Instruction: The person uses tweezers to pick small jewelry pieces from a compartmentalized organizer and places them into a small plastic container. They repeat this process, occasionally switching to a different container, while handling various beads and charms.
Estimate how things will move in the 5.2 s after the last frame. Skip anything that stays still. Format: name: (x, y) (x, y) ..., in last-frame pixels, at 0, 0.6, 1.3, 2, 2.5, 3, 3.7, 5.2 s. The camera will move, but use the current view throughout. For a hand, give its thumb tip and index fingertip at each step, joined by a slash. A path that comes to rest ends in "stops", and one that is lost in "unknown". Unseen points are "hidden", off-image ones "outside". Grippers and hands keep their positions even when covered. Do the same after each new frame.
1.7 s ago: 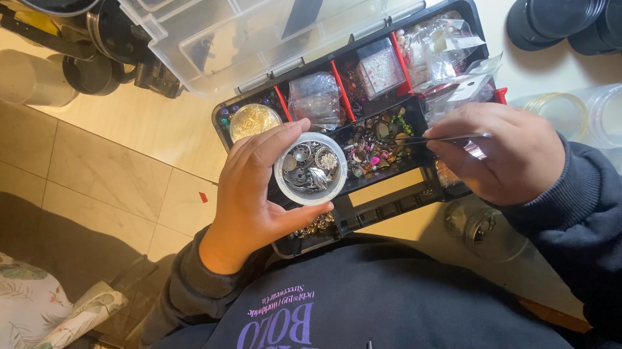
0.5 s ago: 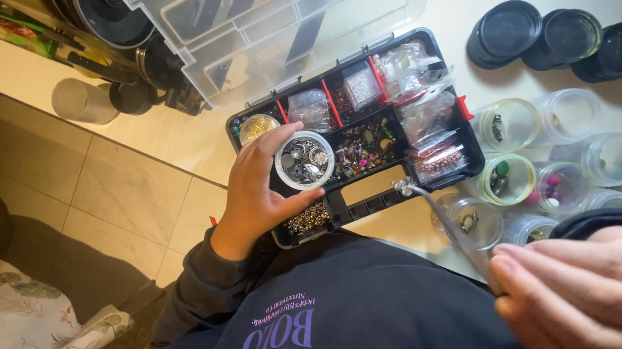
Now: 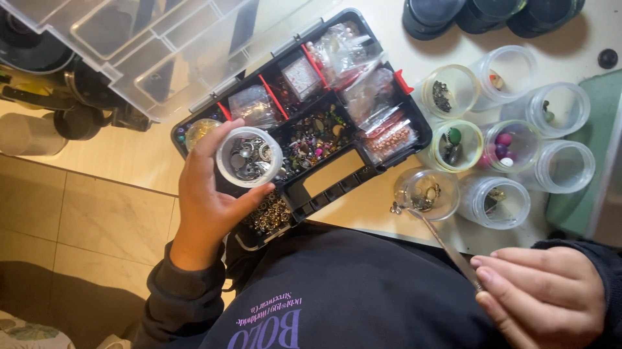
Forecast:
metal tweezers: (457, 257) (449, 261) (406, 246) (416, 239) (416, 231) (450, 239) (511, 207) (366, 128)
small metal charm: (397, 207) (368, 215) (364, 221) (374, 205) (370, 206) (390, 216) (425, 176) hidden
left hand: (273, 182)/(234, 124) (279, 182)/(239, 123) (279, 186)/(240, 128) (280, 184)/(240, 127) (281, 185)/(240, 127) (280, 186)/(241, 127) (270, 183)/(223, 126) (280, 194)/(240, 134)
right hand: (484, 297)/(487, 288) (469, 286)/(470, 271) (416, 263)/(419, 254) (419, 249)/(424, 241) (421, 240)/(423, 233) (466, 245)/(469, 243) (541, 220)/(538, 207) (362, 136)/(354, 128)

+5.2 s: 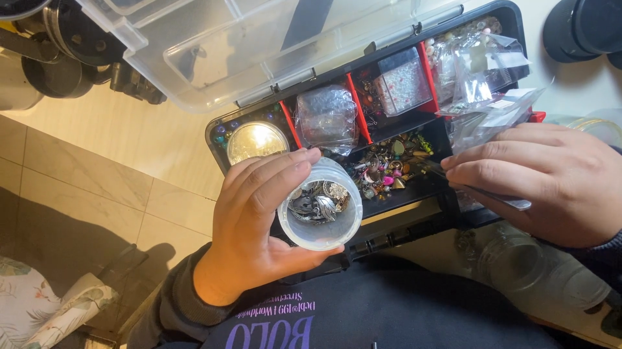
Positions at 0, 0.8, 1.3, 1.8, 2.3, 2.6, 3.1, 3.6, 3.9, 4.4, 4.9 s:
metal tweezers: (471, 186) (469, 186) (483, 249) (563, 324) (560, 319) (514, 255) (461, 192) (468, 180) (454, 176) (456, 160) (459, 144)
small green charm: hidden hidden (435, 199) (521, 264) hidden hidden hidden hidden hidden hidden hidden
left hand: (344, 246)/(312, 167) (344, 244)/(311, 167) (341, 241)/(308, 163) (339, 229)/(305, 158) (342, 233)/(303, 157) (339, 242)/(294, 165) (343, 242)/(307, 167) stops
right hand: (462, 194)/(453, 178) (461, 194)/(454, 183) (505, 301)/(507, 287) outside outside/(571, 338) (537, 297)/(514, 264) (443, 188)/(450, 178) (444, 173)/(450, 166) (431, 171)/(437, 158) (432, 160)/(437, 148) (440, 149)/(448, 141)

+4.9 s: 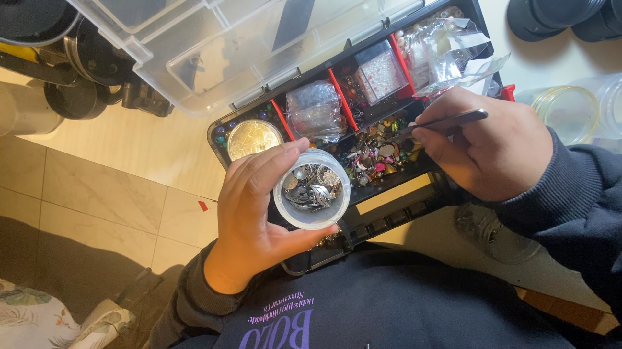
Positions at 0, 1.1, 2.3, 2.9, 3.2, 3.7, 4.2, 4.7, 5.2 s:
metal tweezers: (437, 125) (499, 152) (510, 177) (446, 133) (447, 131) (437, 144) (442, 142) (487, 132) (468, 189)
right hand: (421, 132)/(427, 124) (498, 152)/(505, 139) (473, 180)/(479, 158) (425, 137)/(434, 130) (428, 137)/(432, 130) (414, 146)/(418, 138) (420, 140)/(420, 138) (458, 133)/(463, 124) (437, 198)/(438, 178)

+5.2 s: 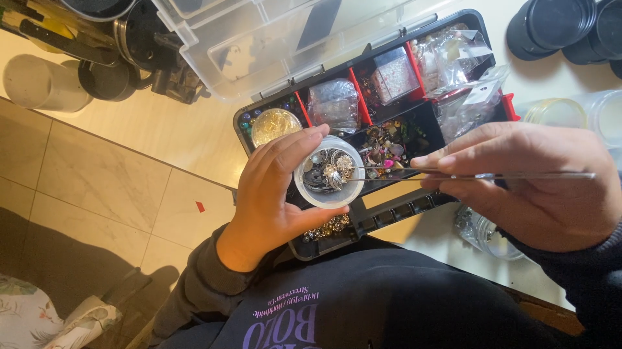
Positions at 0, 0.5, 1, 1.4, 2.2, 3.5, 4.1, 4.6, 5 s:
metal tweezers: (471, 175) (439, 137) (455, 134) (449, 140) (458, 132) (490, 137) (453, 144) (452, 154) (453, 145)
left hand: (350, 209)/(319, 138) (348, 210)/(318, 140) (346, 210)/(318, 140) (346, 210)/(318, 139) (346, 209)/(318, 140) (349, 210)/(318, 138) (345, 210)/(317, 141) (346, 200)/(326, 163) (341, 197)/(319, 154)
right hand: (443, 185)/(445, 165) (421, 142)/(418, 129) (435, 140)/(435, 133) (433, 142)/(437, 140) (442, 134)/(441, 134) (475, 147)/(471, 124) (435, 146)/(434, 141) (429, 157)/(431, 145) (433, 147)/(434, 140)

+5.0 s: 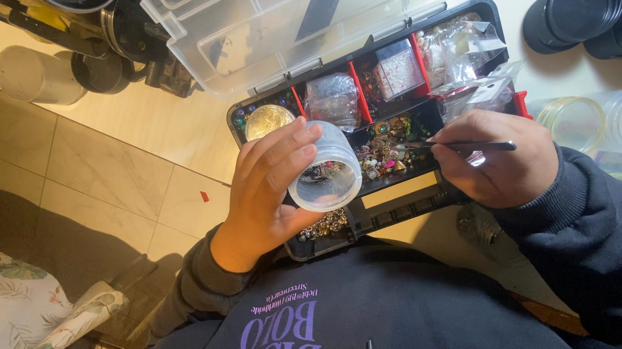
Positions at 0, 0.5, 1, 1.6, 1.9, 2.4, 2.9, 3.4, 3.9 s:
clear plastic jar of silver charms: (325, 170) (323, 168) (321, 168) (321, 167) (343, 171) (334, 168) stops
metal tweezers: (459, 145) (462, 143) (458, 131) (492, 129) (524, 172) (507, 170) (457, 153) (451, 155) (475, 141)
silver flower charm: hidden hidden hidden (398, 141) (400, 154) (344, 153) (341, 149) (343, 151) (344, 153)
left hand: (338, 198)/(314, 155) (335, 192)/(310, 146) (336, 192)/(310, 145) (336, 192)/(310, 140) (354, 202)/(335, 140) (357, 200)/(324, 132) (353, 195)/(322, 133) (356, 199)/(325, 135) (358, 201)/(325, 134)
right hand: (438, 147)/(439, 140) (441, 144)/(442, 139) (438, 132)/(444, 127) (472, 128)/(480, 123) (566, 179)/(544, 165) (489, 173)/(499, 166) (433, 153)/(441, 148) (426, 154)/(436, 148) (456, 146)/(466, 139)

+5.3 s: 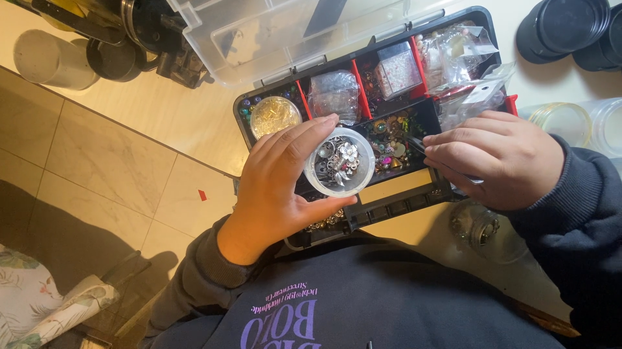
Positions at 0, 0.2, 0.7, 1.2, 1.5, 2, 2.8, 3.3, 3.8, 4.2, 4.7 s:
metal tweezers: (439, 160) (445, 157) (476, 121) (504, 104) (506, 100) (471, 144) (438, 176) (437, 175) (439, 175) (485, 134) (496, 140)
curved silver charm: hidden hidden hidden (411, 135) (424, 126) hidden hidden hidden hidden hidden hidden
right hand: (434, 165)/(432, 154) (440, 157)/(437, 152) (457, 123)/(463, 123) (513, 94)/(517, 94) (529, 91)/(526, 90) (460, 148)/(463, 140) (434, 185)/(421, 171) (433, 182)/(423, 172) (434, 180)/(424, 171) (480, 143)/(481, 133) (504, 148)/(491, 126)

